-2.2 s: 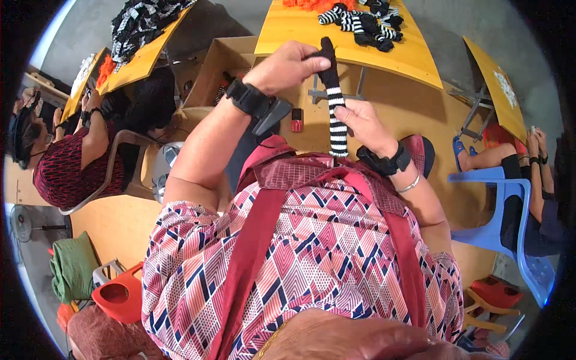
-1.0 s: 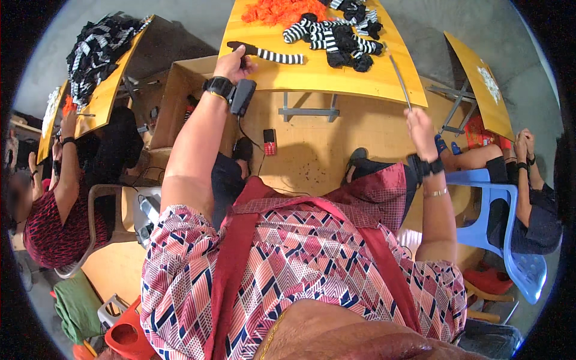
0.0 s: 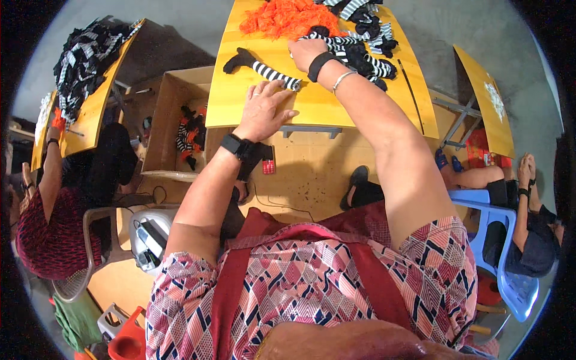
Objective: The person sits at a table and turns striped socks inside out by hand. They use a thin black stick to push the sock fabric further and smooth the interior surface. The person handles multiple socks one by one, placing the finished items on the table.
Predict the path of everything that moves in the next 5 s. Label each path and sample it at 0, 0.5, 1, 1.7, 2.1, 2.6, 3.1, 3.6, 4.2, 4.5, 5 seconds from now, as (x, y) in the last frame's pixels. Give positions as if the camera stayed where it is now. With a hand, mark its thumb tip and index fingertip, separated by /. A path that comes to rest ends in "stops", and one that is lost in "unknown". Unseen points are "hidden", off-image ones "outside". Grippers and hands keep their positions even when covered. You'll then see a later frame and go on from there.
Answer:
black-and-white striped sock: hidden hidden (366, 37) (290, 92) (256, 112) (249, 91) (227, 72) (242, 78) (250, 81) (255, 79) (235, 81)
thin black stick: (411, 95) (411, 95) (411, 95) (411, 95) (355, 57) (382, 69) (296, 113) (288, 125) (289, 128) (291, 110) (284, 119)
left hand: (294, 113)/(292, 92) (290, 115)/(288, 94) (281, 115)/(277, 94) (292, 98)/(296, 81) (270, 112)/(272, 108) (251, 75)/(266, 79) (201, 58)/(233, 54) (234, 57)/(254, 72) (255, 59)/(261, 77) (239, 51)/(250, 57) (219, 49)/(228, 66)
right hand: (298, 52)/(295, 48) (359, 6)/(355, 2) (362, 42)/(361, 30) (296, 89)/(286, 86) (351, 69)/(353, 72) (389, 82)/(389, 85) (328, 163)/(320, 141) (319, 158)/(307, 142) (309, 156)/(298, 136) (322, 143)/(309, 127) (329, 161)/(316, 145)

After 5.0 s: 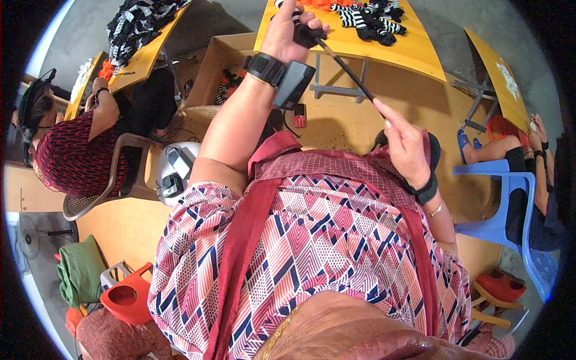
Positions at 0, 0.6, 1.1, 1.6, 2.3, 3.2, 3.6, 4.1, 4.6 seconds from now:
black-and-white striped sock: (303, 27) (324, 27) (343, 24) (309, 22) (320, 27) (339, 32) (344, 46) (359, 57) (350, 55)
thin black stick: (349, 73) (355, 84) (362, 80) (359, 69) (357, 76) (367, 90) (361, 93) (372, 116) (373, 108)
left hand: outside/(299, 11) (336, 7)/(334, 28) (360, 20)/(365, 33) (292, 2)/(312, 10) outside/(321, 11) (364, 32)/(362, 49) (343, 5)/(349, 20) (387, 65)/(387, 73) (337, 5)/(351, 16)
right hand: (391, 123)/(380, 105) (382, 128)/(373, 109) (373, 108)/(365, 89) (392, 120)/(382, 99) (391, 125)/(381, 105) (378, 115)/(371, 95) (371, 122)/(362, 122) (374, 116)/(365, 116) (381, 126)/(372, 127)

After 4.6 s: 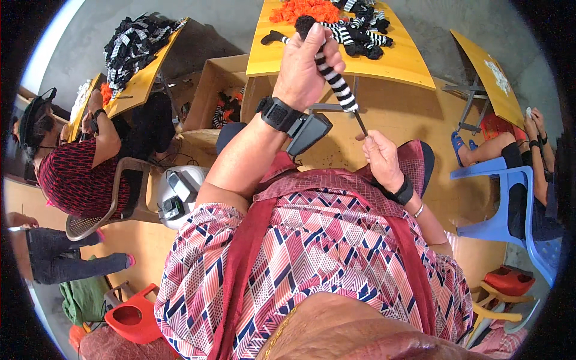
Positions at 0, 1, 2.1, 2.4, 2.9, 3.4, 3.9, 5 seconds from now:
black-and-white striped sock: (331, 74) (337, 92) (340, 79) (332, 90) (335, 94) (333, 117) (326, 111) (343, 89)
thin black stick: (359, 121) (362, 132) (347, 131) (334, 159) (335, 154) hidden hidden hidden
left hand: (316, 27)/(330, 36) (325, 37)/(333, 54) (306, 28)/(335, 38) (316, 47)/(331, 55) (321, 47)/(327, 52) (333, 75)/(329, 82) (319, 71)/(320, 82) (337, 64)/(340, 73)
right hand: (367, 137)/(359, 139) (365, 137)/(360, 146) (342, 140)/(339, 146) (348, 144)/(347, 151) (338, 90)/(335, 100) (338, 130)/(336, 133) (333, 127)/(331, 131) (329, 141)/(330, 145)

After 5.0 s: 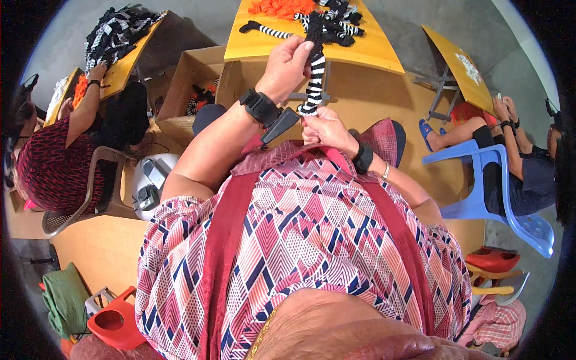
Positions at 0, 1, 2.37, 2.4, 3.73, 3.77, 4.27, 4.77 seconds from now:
black-and-white striped sock: (317, 68) (305, 70) (310, 82) (309, 80) (302, 71) (302, 72) (310, 75) (314, 108)
thin black stick: hidden hidden hidden hidden (308, 128) (308, 130) (309, 131) (316, 59)
left hand: (311, 45)/(314, 54) (278, 28)/(279, 38) (304, 55)/(299, 69) (303, 56)/(299, 69) (294, 29)/(294, 36) (295, 30)/(295, 37) (298, 64)/(295, 77) (302, 96)/(300, 103)
right hand: (302, 118)/(303, 123) (324, 116)/(320, 124) (319, 124)/(318, 123) (316, 122)/(316, 121) (308, 76)/(301, 83) (304, 76)/(298, 85) (311, 79)/(307, 88) (312, 111)/(308, 118)

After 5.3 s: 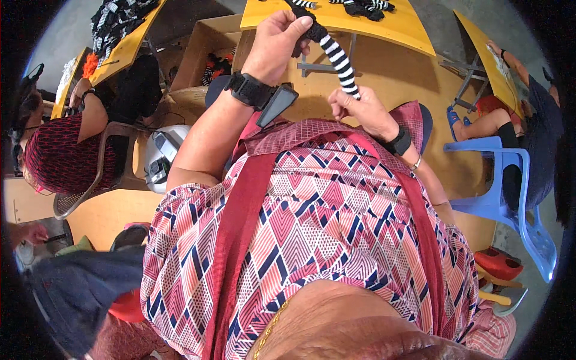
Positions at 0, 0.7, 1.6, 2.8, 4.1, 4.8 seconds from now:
black-and-white striped sock: (330, 49) (313, 68) (269, 7) outside (324, 6) (315, 16)
thin black stick: hidden hidden (350, 68) (336, 62) (338, 74) (344, 86)
left hand: (307, 22)/(307, 27) (319, 39)/(320, 42) (226, 0)/(237, 3) outside outside/(343, 5) (312, 12)/(335, 19)
right hand: (338, 94)/(331, 98) outside (379, 108)/(372, 101) (342, 87)/(334, 95) (338, 95)/(330, 105) (347, 96)/(337, 105)

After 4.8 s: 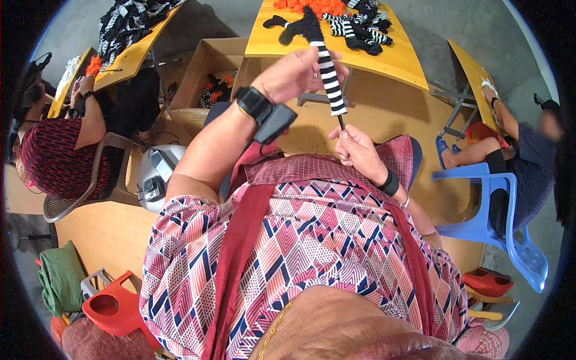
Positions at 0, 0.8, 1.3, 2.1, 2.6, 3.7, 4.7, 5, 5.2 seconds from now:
black-and-white striped sock: (322, 58) (325, 46) (344, 70) (340, 76) (345, 83) (346, 72) (349, 80) (333, 92) (308, 66)
thin black stick: (341, 122) (342, 113) hidden hidden hidden (346, 151) (358, 132) (361, 127) (362, 124)
left hand: (321, 54)/(340, 61) (317, 28)/(323, 35) (349, 72)/(352, 76) (331, 43)/(333, 40) (329, 44)/(338, 41) (340, 63)/(336, 68) (356, 53)/(359, 68) (324, 69)/(325, 74) (291, 46)/(293, 53)
right hand: (343, 132)/(334, 139) (348, 129)/(341, 140) (341, 123)/(338, 128) (352, 126)/(346, 125) (360, 122)/(356, 132) (347, 117)/(341, 124) (347, 123)/(339, 130) (357, 126)/(355, 136) (384, 145)/(382, 151)

